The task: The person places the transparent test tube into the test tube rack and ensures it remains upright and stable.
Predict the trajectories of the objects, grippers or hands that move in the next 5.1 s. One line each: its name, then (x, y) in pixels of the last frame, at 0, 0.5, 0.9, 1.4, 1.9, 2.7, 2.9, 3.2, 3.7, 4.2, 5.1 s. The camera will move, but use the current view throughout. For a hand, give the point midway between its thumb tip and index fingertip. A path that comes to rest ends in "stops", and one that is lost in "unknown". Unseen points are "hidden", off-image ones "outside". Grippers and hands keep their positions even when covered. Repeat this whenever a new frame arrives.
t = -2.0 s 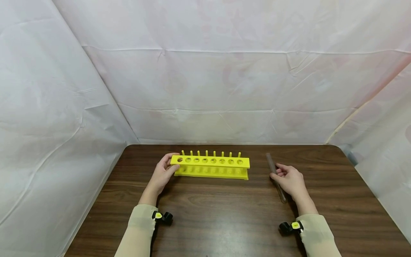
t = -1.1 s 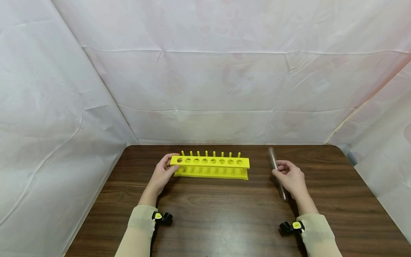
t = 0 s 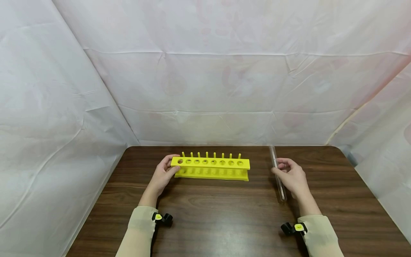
transparent test tube: (277, 173) (279, 173) (279, 171) (280, 169) (280, 166) (277, 161) (277, 160) (277, 159) (279, 157) (278, 154) (277, 149)
right hand: (274, 165) (277, 164) (276, 162) (277, 160) (277, 157) (275, 153) (275, 152) (275, 151) (278, 150) (279, 148) (280, 145)

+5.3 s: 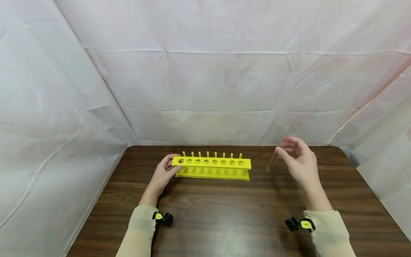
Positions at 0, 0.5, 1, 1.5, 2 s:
transparent test tube: (278, 148) (273, 146) (268, 142) (264, 140) (258, 137)
right hand: (280, 144) (276, 143) (269, 140) (265, 137) (259, 133)

